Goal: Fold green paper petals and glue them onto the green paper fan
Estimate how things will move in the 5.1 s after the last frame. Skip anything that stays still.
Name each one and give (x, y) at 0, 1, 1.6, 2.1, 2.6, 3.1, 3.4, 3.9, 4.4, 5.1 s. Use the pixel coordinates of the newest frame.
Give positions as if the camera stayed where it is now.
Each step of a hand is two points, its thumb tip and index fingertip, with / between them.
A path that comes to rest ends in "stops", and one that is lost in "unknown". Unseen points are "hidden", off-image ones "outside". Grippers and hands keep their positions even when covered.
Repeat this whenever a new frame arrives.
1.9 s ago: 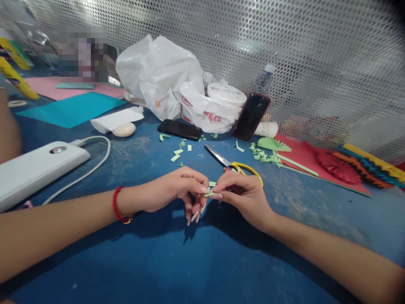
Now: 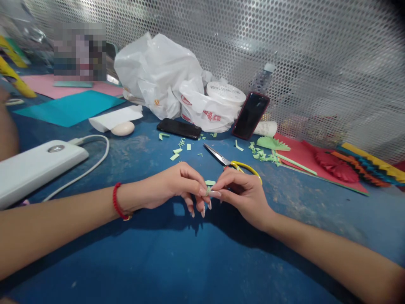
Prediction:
red and yellow handled scissors: (231, 165) (231, 165) (231, 165) (231, 165) (231, 165) (231, 165) (231, 165) (231, 165) (231, 164) (250, 138)
small green paper petal: (209, 193) (209, 193) (208, 195) (208, 196) (209, 196) hidden hidden hidden (199, 163) (200, 159)
left hand: (207, 196)/(209, 204) (209, 199)/(212, 204) (215, 209)/(215, 206) (214, 211)/(211, 209) (215, 205)/(208, 210) (211, 213)/(209, 216) (214, 219)/(212, 220) (219, 217)/(211, 222) (207, 169)/(201, 176) (207, 163)/(205, 170)
right hand: (211, 193)/(212, 194) (210, 194)/(213, 195) (208, 196)/(213, 189) (208, 196)/(212, 188) (214, 184)/(214, 186) (204, 201)/(214, 213) (206, 207)/(218, 218) (213, 207)/(221, 219) (234, 177)/(236, 168) (235, 166)/(246, 164)

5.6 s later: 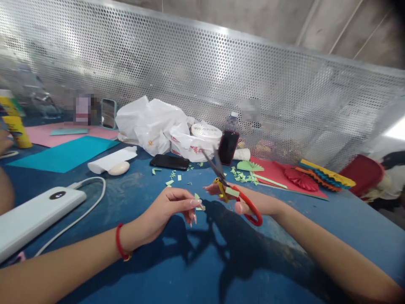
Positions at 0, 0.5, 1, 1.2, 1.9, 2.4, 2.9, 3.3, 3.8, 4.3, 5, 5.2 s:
red and yellow handled scissors: (224, 183) (219, 200) (216, 209) (216, 210) (216, 211) (216, 212) (215, 208) (215, 207) (215, 187) (215, 187) (215, 188) (202, 184)
small green paper petal: (197, 198) (192, 188) (195, 197) (194, 196) (193, 195) (193, 195) (195, 195) (194, 194) (205, 237) (206, 218) stops
left hand: (204, 202)/(200, 211) (198, 193)/(198, 201) (203, 201)/(196, 213) (202, 200)/(195, 212) (200, 200)/(193, 212) (201, 201)/(193, 213) (201, 198)/(195, 205) (200, 198)/(194, 208) (209, 243)/(203, 252) (211, 223)/(203, 231) stops
right hand: (233, 215)/(214, 198) (213, 213)/(227, 217) (210, 230)/(219, 224) (209, 227)/(219, 225) (206, 229)/(217, 227) (203, 226)/(218, 227) (207, 224)/(218, 225) (207, 227)/(222, 224) (223, 184)/(219, 176) (230, 177)/(228, 168) (235, 193)/(238, 196) (218, 195)/(222, 193)

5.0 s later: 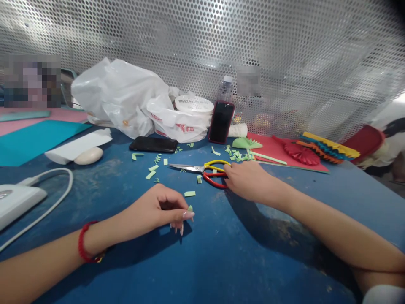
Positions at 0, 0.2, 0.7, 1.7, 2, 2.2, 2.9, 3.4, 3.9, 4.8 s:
red and yellow handled scissors: (204, 171) (189, 167) (168, 161) stops
small green paper petal: (190, 209) (190, 208) (190, 207) (189, 210) (187, 209) (187, 210) (182, 200) (185, 208) (185, 207) (184, 215)
left hand: (195, 215)/(186, 225) (195, 216)/(189, 223) (194, 212)/(190, 219) (191, 216)/(188, 220) (187, 215)/(186, 223) (188, 214)/(186, 223) (181, 202)/(183, 212) (179, 211)/(181, 220) (181, 206)/(183, 218) (190, 221)/(183, 230)
right hand: (227, 175)/(230, 178) (208, 179)/(213, 176) (196, 185)/(195, 167) (185, 211)/(195, 214) (183, 212)/(196, 215) (183, 213)/(196, 215) (189, 226)/(184, 220) (185, 207)/(191, 215) (186, 211)/(192, 214) (184, 218)/(191, 224)

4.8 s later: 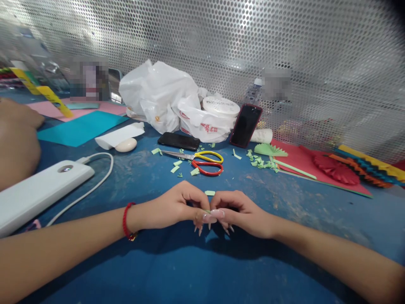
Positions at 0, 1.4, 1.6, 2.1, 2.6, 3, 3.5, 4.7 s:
small green paper petal: (209, 212) (210, 212) (210, 213) (211, 222) (210, 210) (211, 209) (212, 195) (210, 194)
left hand: (215, 219)/(207, 227) (215, 223)/(205, 226) (216, 225)/(205, 226) (222, 221)/(204, 232) (210, 213)/(211, 221) (210, 211)/(211, 219) (213, 193)/(215, 204) (213, 198)/(215, 204)
right hand: (211, 215)/(215, 222) (214, 212)/(217, 219) (213, 218)/(215, 221) (213, 225)/(224, 232) (211, 214)/(220, 220) (215, 209)/(220, 205) (217, 208)/(216, 198) (217, 193)/(219, 190)

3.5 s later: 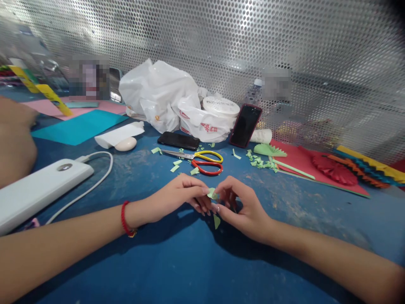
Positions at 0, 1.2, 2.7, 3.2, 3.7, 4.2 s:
left hand: (213, 192)/(214, 203) (213, 197)/(214, 203) (210, 201)/(209, 206) (208, 198)/(209, 206) stops
right hand: (216, 207)/(216, 198) (217, 192)/(219, 189) (216, 195)/(216, 196) (215, 196)/(215, 196) (217, 193)/(217, 193) (217, 193)/(217, 192)

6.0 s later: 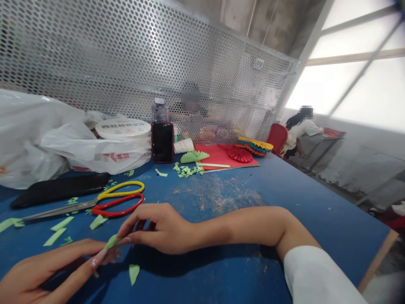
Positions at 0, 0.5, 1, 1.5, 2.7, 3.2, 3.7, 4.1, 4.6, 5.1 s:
small green paper petal: (112, 242) (111, 242) (113, 245) (104, 245) (105, 253) (105, 254) (103, 256) (105, 253) (103, 256) (106, 256)
right hand: (117, 244)/(118, 241) (114, 250)/(115, 243) (117, 248)/(116, 246) (117, 249)/(112, 248) (117, 245)/(132, 238) (113, 247)/(123, 244) (118, 244)/(108, 252) (121, 243)/(108, 256) (118, 246)/(104, 263) (119, 246)/(107, 262)

